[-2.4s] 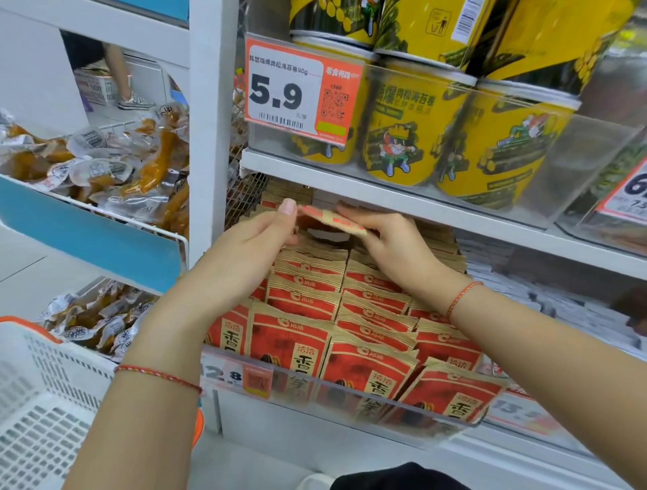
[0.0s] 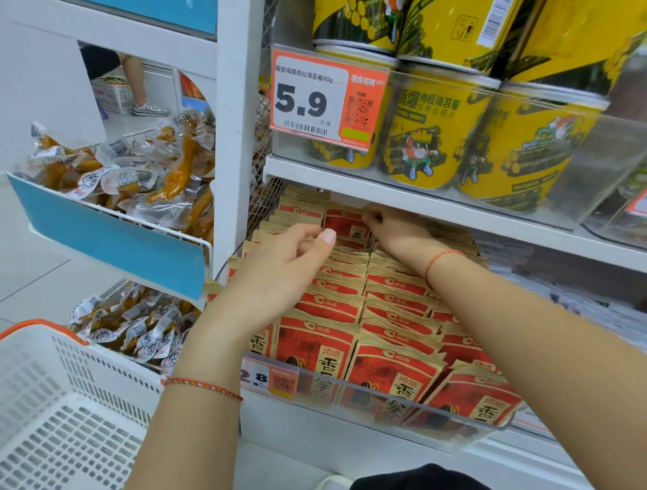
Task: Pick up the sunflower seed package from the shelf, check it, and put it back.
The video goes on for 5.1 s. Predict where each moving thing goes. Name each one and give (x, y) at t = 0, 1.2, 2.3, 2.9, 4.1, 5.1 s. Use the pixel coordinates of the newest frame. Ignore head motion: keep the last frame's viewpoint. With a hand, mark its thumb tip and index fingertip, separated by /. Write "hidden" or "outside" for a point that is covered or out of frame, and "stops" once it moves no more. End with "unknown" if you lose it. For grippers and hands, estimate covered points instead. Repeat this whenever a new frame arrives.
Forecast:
red and tan sunflower seed packet: (347, 227) (345, 214) hidden hidden hidden hidden
red and tan sunflower seed packet: hidden (342, 238) (323, 211) (339, 244) (264, 189) (293, 209)
left hand: (332, 227)/(330, 217) (335, 230)/(331, 219) (311, 191)/(333, 200) (305, 198)/(336, 235) (224, 201)/(263, 189) (311, 177)/(298, 150)
right hand: (362, 211)/(365, 207) (345, 231)/(352, 238) (369, 162)/(341, 165) (392, 172)/(375, 197) (331, 239)/(323, 264) (355, 212)/(336, 257)

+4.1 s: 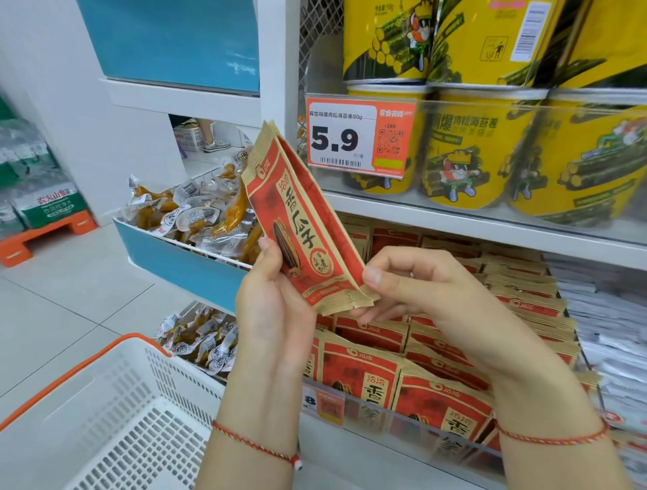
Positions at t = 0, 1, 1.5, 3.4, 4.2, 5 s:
red and tan sunflower seed packet: (301, 224) (325, 244) (383, 285) (353, 242) (416, 220) (412, 256)
left hand: (269, 235)/(303, 221) (337, 217)/(331, 186) (413, 270)/(413, 218) (335, 197)/(361, 201) (376, 222)/(387, 187) (306, 223)/(328, 214)
right hand: (363, 272)/(357, 295) (388, 241)/(373, 286) (446, 193)/(421, 236) (371, 273)/(360, 237) (420, 244)/(404, 212) (419, 265)/(412, 241)

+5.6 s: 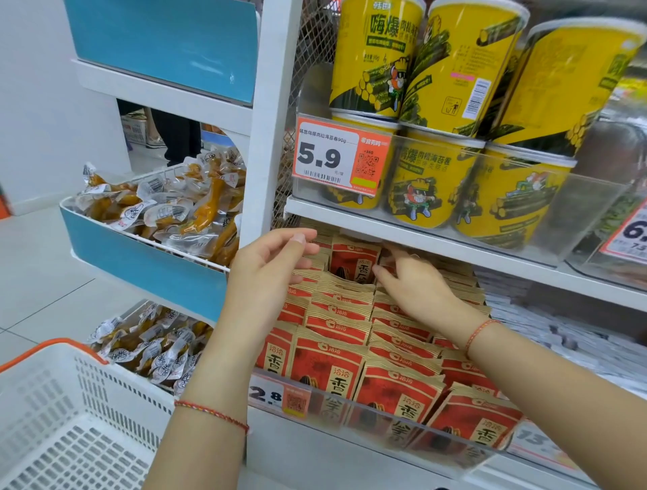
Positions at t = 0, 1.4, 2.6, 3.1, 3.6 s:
red and tan sunflower seed packet: hidden (347, 272) (358, 255) (362, 261) (351, 269)
left hand: (297, 233)/(317, 227) (302, 238)/(324, 232) (344, 261)/(349, 253) (338, 246)/(352, 231) (326, 245)/(346, 248)
right hand: (373, 263)/(379, 249) (359, 270)/(354, 270) (402, 191)/(382, 184) (414, 204)/(392, 210) (402, 211)/(385, 222)

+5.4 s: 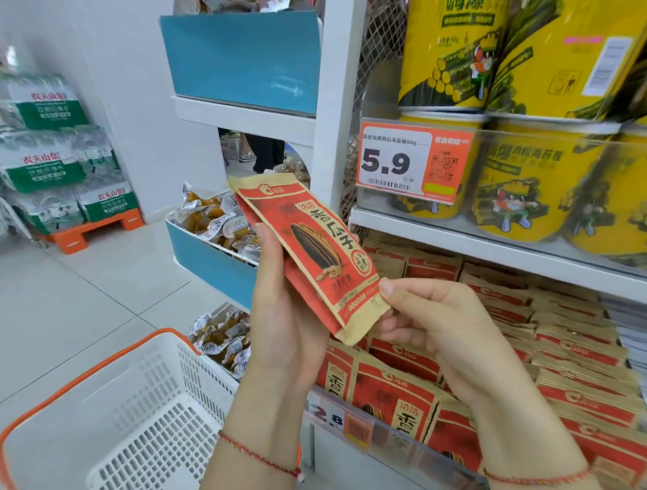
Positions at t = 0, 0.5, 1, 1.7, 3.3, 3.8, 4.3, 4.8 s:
red and tan sunflower seed packet: (311, 254) (359, 279) (396, 294) (284, 252) (339, 247) (341, 246) (404, 266) (459, 270)
right hand: (376, 285)/(361, 299) (436, 233)/(416, 233) (441, 235)/(430, 242) (360, 292)/(347, 293) (388, 268)/(379, 259) (385, 279)/(398, 264) (411, 294)/(419, 265) (473, 292)/(481, 271)

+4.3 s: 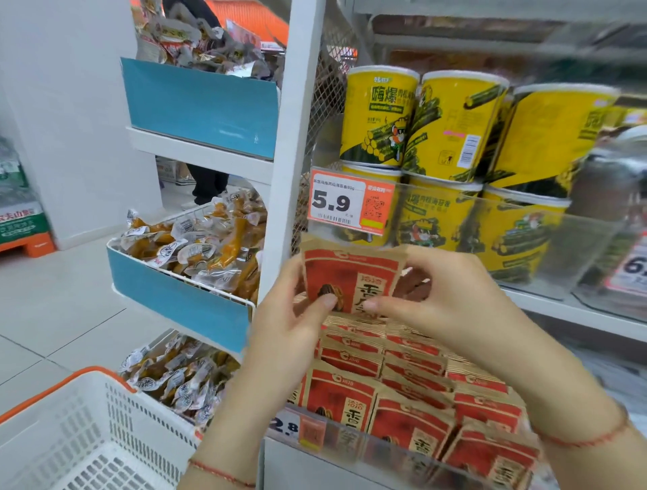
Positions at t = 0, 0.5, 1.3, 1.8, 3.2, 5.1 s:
red and tan sunflower seed packet: (349, 283) (389, 286) (366, 301) (361, 297) hidden hidden
red and tan sunflower seed packet: hidden hidden hidden hidden (366, 275) (325, 288)
left hand: (330, 293)/(337, 258) (318, 307)/(318, 284) (329, 326)/(324, 303) (329, 326)/(323, 301) (334, 293)/(324, 266) unknown
right hand: (355, 303)/(360, 281) (399, 303)/(405, 286) (383, 298)/(387, 281) (361, 282)/(363, 283) (396, 203)/(392, 211) (340, 267)/(328, 263)

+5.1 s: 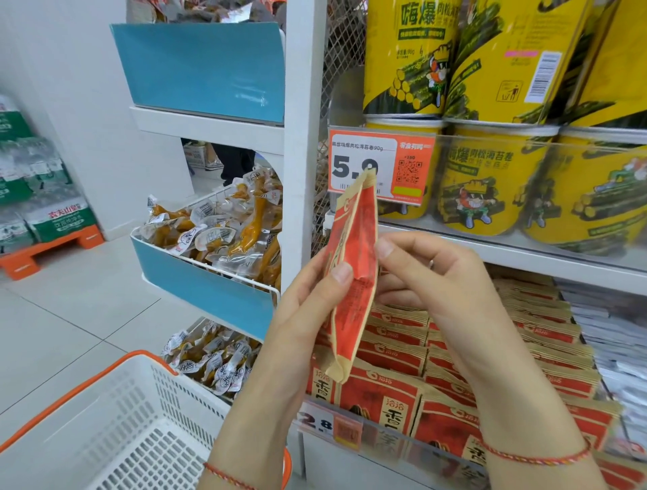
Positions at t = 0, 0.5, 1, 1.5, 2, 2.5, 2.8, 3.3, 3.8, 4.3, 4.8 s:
red and tan sunflower seed packet: (351, 275) (332, 267) (305, 255) (280, 250) (308, 244) (357, 268) (361, 271) (362, 275) (351, 272) (292, 249) (345, 271)
right hand: (369, 248)/(354, 243) (345, 274)/(336, 252) (342, 302)/(321, 291) (334, 306)/(320, 297) (353, 287)/(324, 303) (387, 242)/(374, 245) (395, 242)/(377, 246) (390, 242)/(375, 257) (381, 257)/(362, 262) (334, 306)/(331, 320) (384, 256)/(363, 236)

